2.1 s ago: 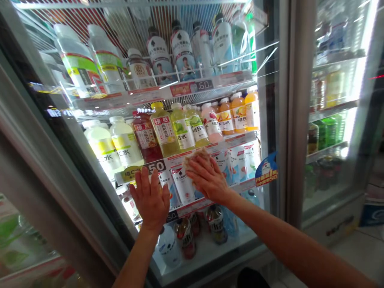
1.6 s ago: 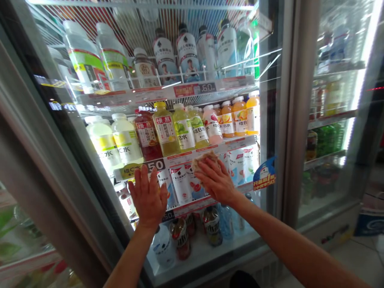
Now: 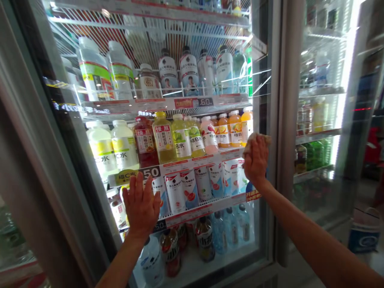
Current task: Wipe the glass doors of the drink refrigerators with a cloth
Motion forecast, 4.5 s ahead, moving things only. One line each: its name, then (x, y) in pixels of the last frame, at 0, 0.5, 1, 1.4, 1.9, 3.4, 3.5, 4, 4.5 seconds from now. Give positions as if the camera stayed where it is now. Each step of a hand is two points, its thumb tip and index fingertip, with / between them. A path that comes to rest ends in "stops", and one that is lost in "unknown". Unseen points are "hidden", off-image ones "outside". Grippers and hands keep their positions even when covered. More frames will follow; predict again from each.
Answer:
beige cleaning cloth: (256, 144) (259, 121) (255, 95) (246, 97) (200, 88) (181, 152) (176, 170) (247, 156) (251, 161)
left hand: (158, 192)/(151, 179) (145, 177)/(132, 159) (140, 156)/(123, 135) (140, 156)/(124, 136) (126, 160)/(108, 139) (136, 210)/(127, 194) (142, 208)/(131, 194) (161, 200)/(153, 188) (161, 201)/(153, 188)
right hand: (246, 154)/(252, 139) (248, 131)/(256, 112) (243, 104)/(249, 84) (234, 107)/(240, 85) (188, 105)/(185, 83) (178, 179)/(168, 166) (177, 189)/(167, 177) (233, 168)/(238, 153) (238, 173)/(245, 158)

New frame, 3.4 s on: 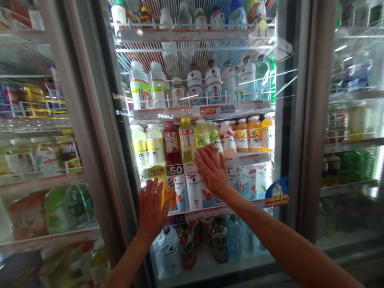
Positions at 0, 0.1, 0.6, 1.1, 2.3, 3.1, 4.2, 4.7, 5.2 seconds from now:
beige cleaning cloth: (205, 154) (201, 169) (269, 162) (273, 167) (255, 175) (229, 178) (217, 172) (160, 205) (157, 223)
left hand: (167, 199)/(163, 185) (171, 199)/(166, 185) (186, 195)/(182, 183) (186, 195)/(183, 182) (187, 195)/(183, 183) (186, 196)/(183, 183) (172, 204)/(165, 190) (148, 223)/(139, 208) (140, 230)/(130, 215)
right hand: (201, 177)/(194, 165) (201, 186)/(193, 175) (254, 172)/(260, 159) (258, 178)/(266, 164) (243, 187)/(243, 175) (226, 191)/(222, 179) (212, 188)/(209, 174) (163, 217)/(152, 210) (159, 236)/(147, 231)

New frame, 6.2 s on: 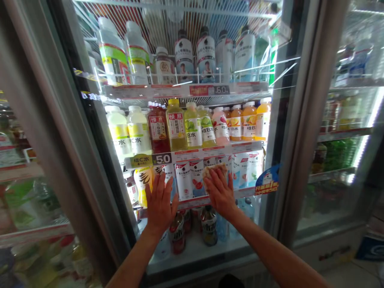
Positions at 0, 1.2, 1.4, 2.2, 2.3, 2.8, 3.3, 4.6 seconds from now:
beige cleaning cloth: (215, 173) (271, 159) (231, 165) (241, 148) (218, 155) (221, 150) (210, 151) (219, 134)
left hand: (176, 194)/(173, 180) (179, 188)/(175, 174) (179, 188)/(176, 175) (183, 173)/(176, 157) (182, 173)/(176, 157) (182, 173)/(176, 158) (181, 173)/(176, 157) (172, 159)/(163, 141)
right hand: (209, 192)/(203, 183) (256, 169)/(264, 155) (228, 180)/(225, 167) (231, 163)/(235, 148) (216, 171)/(213, 158) (216, 165)/(213, 152) (207, 167)/(201, 153) (212, 150)/(210, 133)

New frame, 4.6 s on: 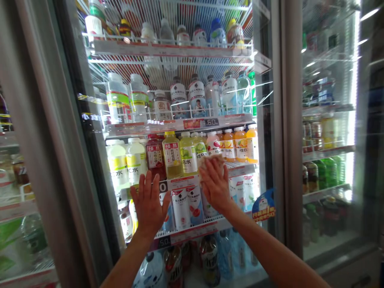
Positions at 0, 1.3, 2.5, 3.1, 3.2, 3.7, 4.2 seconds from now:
beige cleaning cloth: (212, 165) (182, 146) (243, 127) (217, 127) (222, 127) (230, 111) (236, 98)
left hand: (169, 190)/(159, 176) (137, 188)/(121, 171) (139, 166)/(123, 146) (145, 154)/(129, 134) (143, 154)/(129, 134) (140, 138)/(126, 119) (140, 135)/(124, 116)
right hand: (206, 180)/(202, 166) (173, 167)/(165, 150) (231, 138)/(237, 120) (212, 143)/(207, 126) (218, 141)/(213, 124) (222, 123)/(220, 104) (226, 109)/(224, 91)

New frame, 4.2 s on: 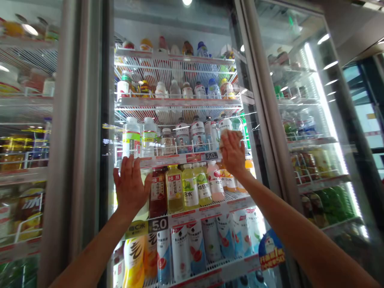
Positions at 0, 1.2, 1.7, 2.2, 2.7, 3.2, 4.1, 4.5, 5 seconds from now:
beige cleaning cloth: (231, 139) (148, 134) (155, 130) (168, 131) (180, 138) (193, 141) (241, 177) (223, 201) (170, 181)
left hand: (150, 173)/(139, 157) (156, 140)/(151, 127) (163, 137)/(161, 124) (175, 139)/(176, 128) (186, 149)/(188, 138) (201, 153)/(202, 140) (243, 190)/(250, 180) (222, 213)/(232, 203) (174, 200)/(181, 184)
right hand: (223, 148)/(221, 134) (217, 139)/(221, 122) (222, 146)/(222, 134) (225, 150)/(224, 136) (235, 157)/(235, 142) (243, 163)/(242, 148) (264, 183)/(262, 167) (243, 194)/(240, 179) (215, 201)/(210, 187)

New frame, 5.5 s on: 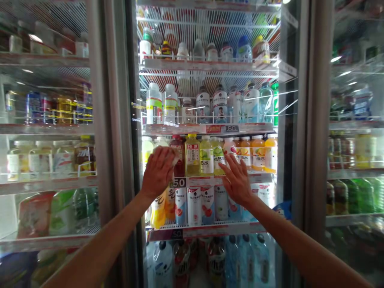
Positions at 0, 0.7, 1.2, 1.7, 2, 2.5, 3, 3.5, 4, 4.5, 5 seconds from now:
beige cleaning cloth: (167, 155) (185, 193) (177, 174) (184, 161) (205, 188) (225, 185) (233, 182) (262, 193) (284, 206) (270, 210) (224, 206)
left hand: (173, 170)/(176, 156) (182, 202)/(193, 192) (181, 191)/(185, 177) (191, 178)/(191, 163) (210, 206)/(214, 189) (191, 202)/(189, 188) (193, 203)/(190, 188) (193, 211)/(190, 196) (191, 224)/(188, 209) (190, 230)/(187, 214) (184, 232)/(179, 218)
right hand: (224, 177)/(220, 163) (222, 187)/(216, 174) (223, 188)/(219, 175) (225, 192)/(221, 177) (220, 203)/(214, 189) (221, 199)/(217, 187) (232, 195)/(230, 183) (252, 204)/(255, 191) (268, 214)/(274, 202) (257, 220)/(262, 208) (220, 221)/(217, 208)

